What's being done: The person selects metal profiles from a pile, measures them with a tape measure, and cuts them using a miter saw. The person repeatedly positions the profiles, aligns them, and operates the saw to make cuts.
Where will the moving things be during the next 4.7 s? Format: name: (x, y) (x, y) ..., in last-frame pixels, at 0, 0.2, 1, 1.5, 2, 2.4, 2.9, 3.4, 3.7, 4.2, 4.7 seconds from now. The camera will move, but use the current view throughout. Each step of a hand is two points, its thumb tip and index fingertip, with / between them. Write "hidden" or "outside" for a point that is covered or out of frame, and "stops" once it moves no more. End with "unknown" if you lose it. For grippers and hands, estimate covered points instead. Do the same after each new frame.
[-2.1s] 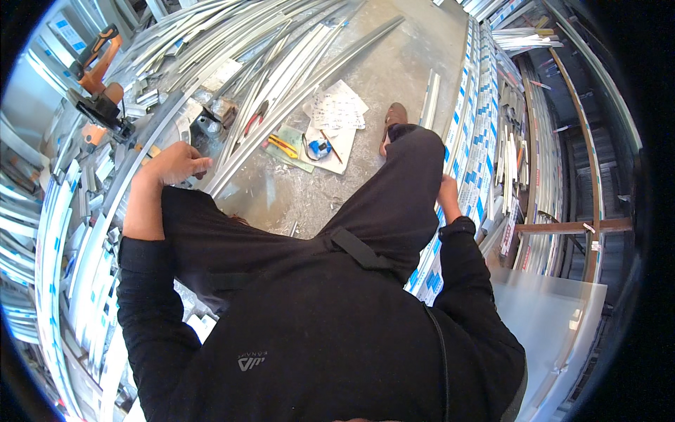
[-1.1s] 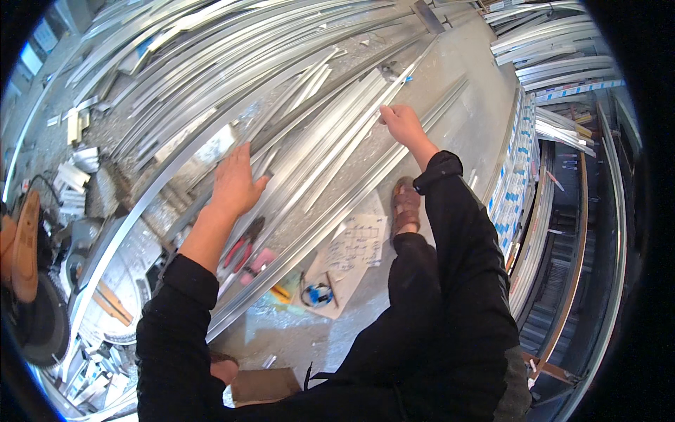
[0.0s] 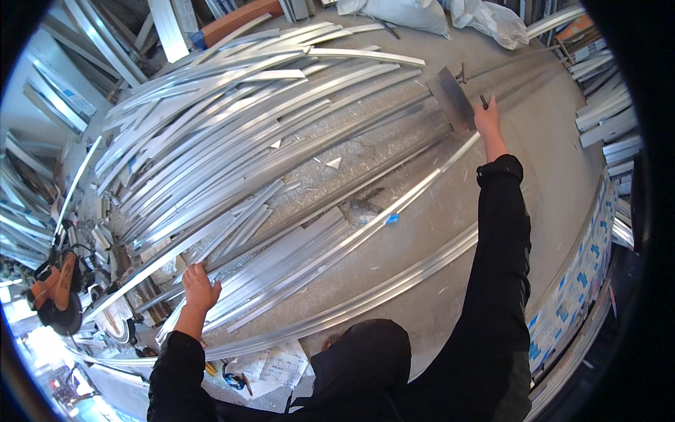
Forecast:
steel length stop with T-handle screws: (451, 100) (451, 101) (402, 130) (339, 165) (342, 159) (297, 189) (247, 219) (242, 221) (227, 230) (239, 223) (247, 221)
left hand: (217, 282)/(202, 265) (218, 284)/(202, 265) (223, 281)/(207, 264) (148, 293)/(140, 290) (129, 291)/(119, 293) (130, 294)/(118, 295) unknown
right hand: (474, 98)/(488, 93) (470, 97)/(478, 98) (432, 135)/(429, 132) (373, 157)/(376, 155) (374, 152)/(377, 147) (332, 187)/(339, 181) (281, 218)/(285, 215) (275, 223)/(278, 217) (291, 238)/(262, 227) (281, 227)/(286, 208) (274, 228)/(297, 238)

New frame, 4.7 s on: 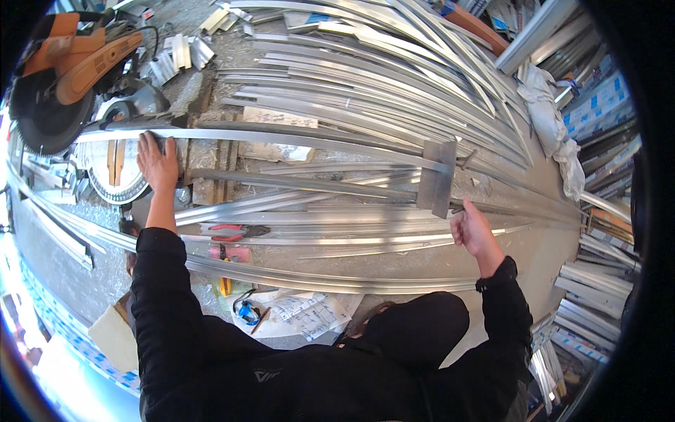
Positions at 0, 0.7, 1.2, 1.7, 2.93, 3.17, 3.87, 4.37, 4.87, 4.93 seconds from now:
narrow gray aluminum profile: hidden hidden hidden (391, 101) (269, 143) (262, 138) (240, 132) (213, 177) (235, 203) (239, 201)
left hand: (170, 139)/(145, 132) (164, 141)/(142, 133) (163, 142)/(141, 135) (170, 142)/(144, 134) (169, 139)/(144, 132) (176, 142)/(155, 138) (176, 139)/(157, 138) (156, 160)/(156, 165) (176, 137)/(151, 142) (174, 140)/(152, 141)
right hand: (456, 200)/(455, 216) (455, 208)/(468, 195) (447, 210)/(459, 197) (402, 105)/(404, 108) (212, 153)/(218, 149) (233, 146)/(237, 144) (255, 130)/(256, 125) (242, 181)/(247, 176) (247, 209)/(251, 204) (249, 207)/(252, 201)

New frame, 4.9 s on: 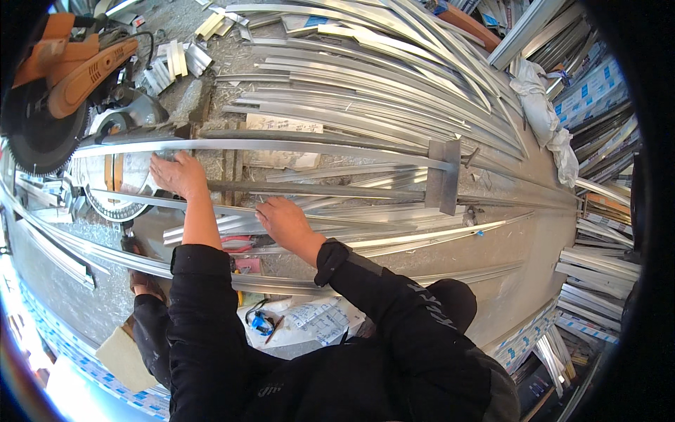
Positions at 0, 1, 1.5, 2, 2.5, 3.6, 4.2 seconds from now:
flat silver aluminum profile: hidden (369, 79) (371, 76) (381, 58) (357, 47) (258, 153) (294, 75)
left hand: (175, 151)/(151, 154) (166, 157)/(151, 154) (167, 156)/(151, 154) (177, 158)/(157, 156) (182, 153)/(162, 151) (192, 153)/(173, 158) (182, 153)/(162, 152)
right hand: (258, 217)/(260, 211) (373, 86)/(375, 83) (366, 94)/(369, 98) (394, 74)/(395, 62) (384, 60)/(383, 55) (246, 170)/(237, 155) (317, 94)/(313, 82)

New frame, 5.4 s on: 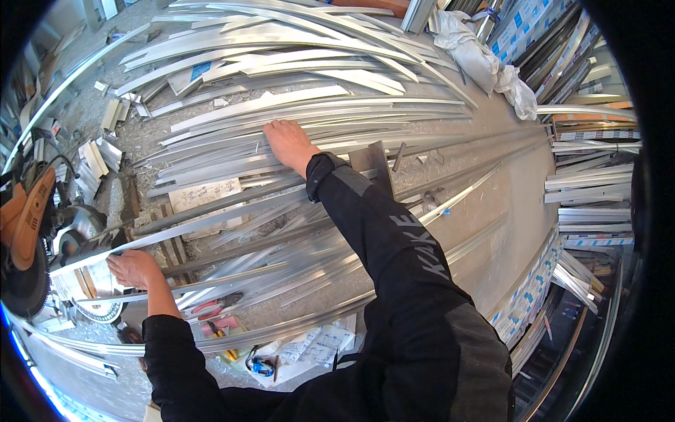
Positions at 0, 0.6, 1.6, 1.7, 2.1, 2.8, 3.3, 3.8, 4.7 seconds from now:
bunch of narrow aluminum strips: (276, 135) (276, 135) (293, 133) (293, 128) (292, 114) (300, 128) stops
right hand: (273, 137)/(271, 134) (280, 116)/(277, 112) (290, 145)/(288, 142) (288, 137)/(287, 137) (293, 115)/(286, 110) (252, 148)/(241, 130) (310, 270)/(292, 253) (303, 215)/(293, 190) (322, 259)/(312, 249)

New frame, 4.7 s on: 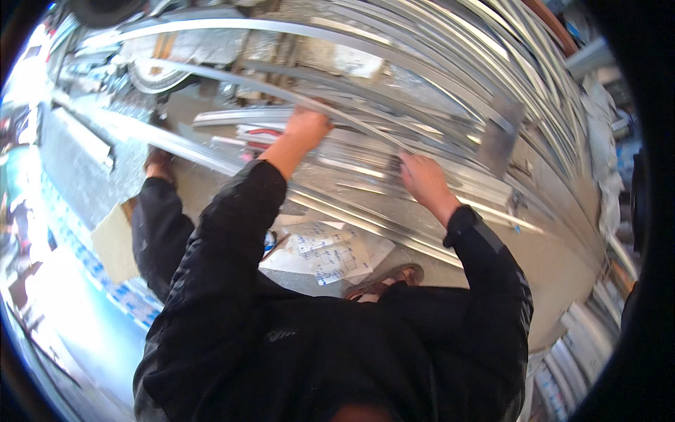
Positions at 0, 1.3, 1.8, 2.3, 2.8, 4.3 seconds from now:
shiny silver aluminum profile: (353, 146) (335, 70) (349, 69) (327, 52) (323, 46) (330, 67)
left hand: (329, 126)/(327, 112) (238, 71)/(236, 57) (292, 67)/(294, 54) (310, 57)/(315, 42) (314, 56)/(317, 40) (326, 74)/(318, 63)
right hand: (406, 171)/(403, 156) (377, 95)/(387, 86) (421, 104)/(424, 90) (432, 99)/(433, 82) (435, 99)/(439, 85) (427, 111)/(431, 95)

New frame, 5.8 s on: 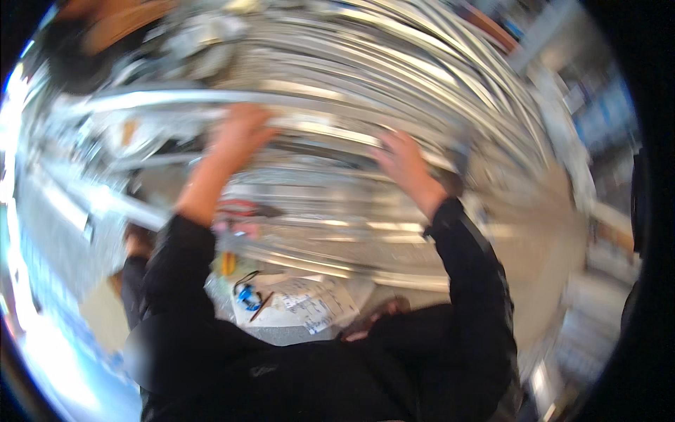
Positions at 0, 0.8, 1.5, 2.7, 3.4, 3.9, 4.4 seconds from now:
shiny silver aluminum profile: (301, 127) (526, 233) hidden hidden hidden hidden hidden
long thin aluminum profile: hidden (371, 229) (371, 229) (371, 229) (382, 231) (346, 225) (308, 188)
bunch of wide aluminum profiles: hidden (434, 208) (357, 196) (367, 202) (373, 189) stops
left hand: (272, 133)/(269, 119) (321, 138)/(357, 110) (304, 193)/(308, 182) (344, 192)/(336, 180) (326, 194)/(326, 183) (331, 230)/(329, 225) (255, 183)/(240, 166)
right hand: (372, 153)/(377, 140) (495, 258)/(491, 260) (419, 333)/(416, 344) (446, 216)/(450, 213) (429, 237)/(433, 227) (436, 236)/(440, 228) (466, 239)/(473, 232)

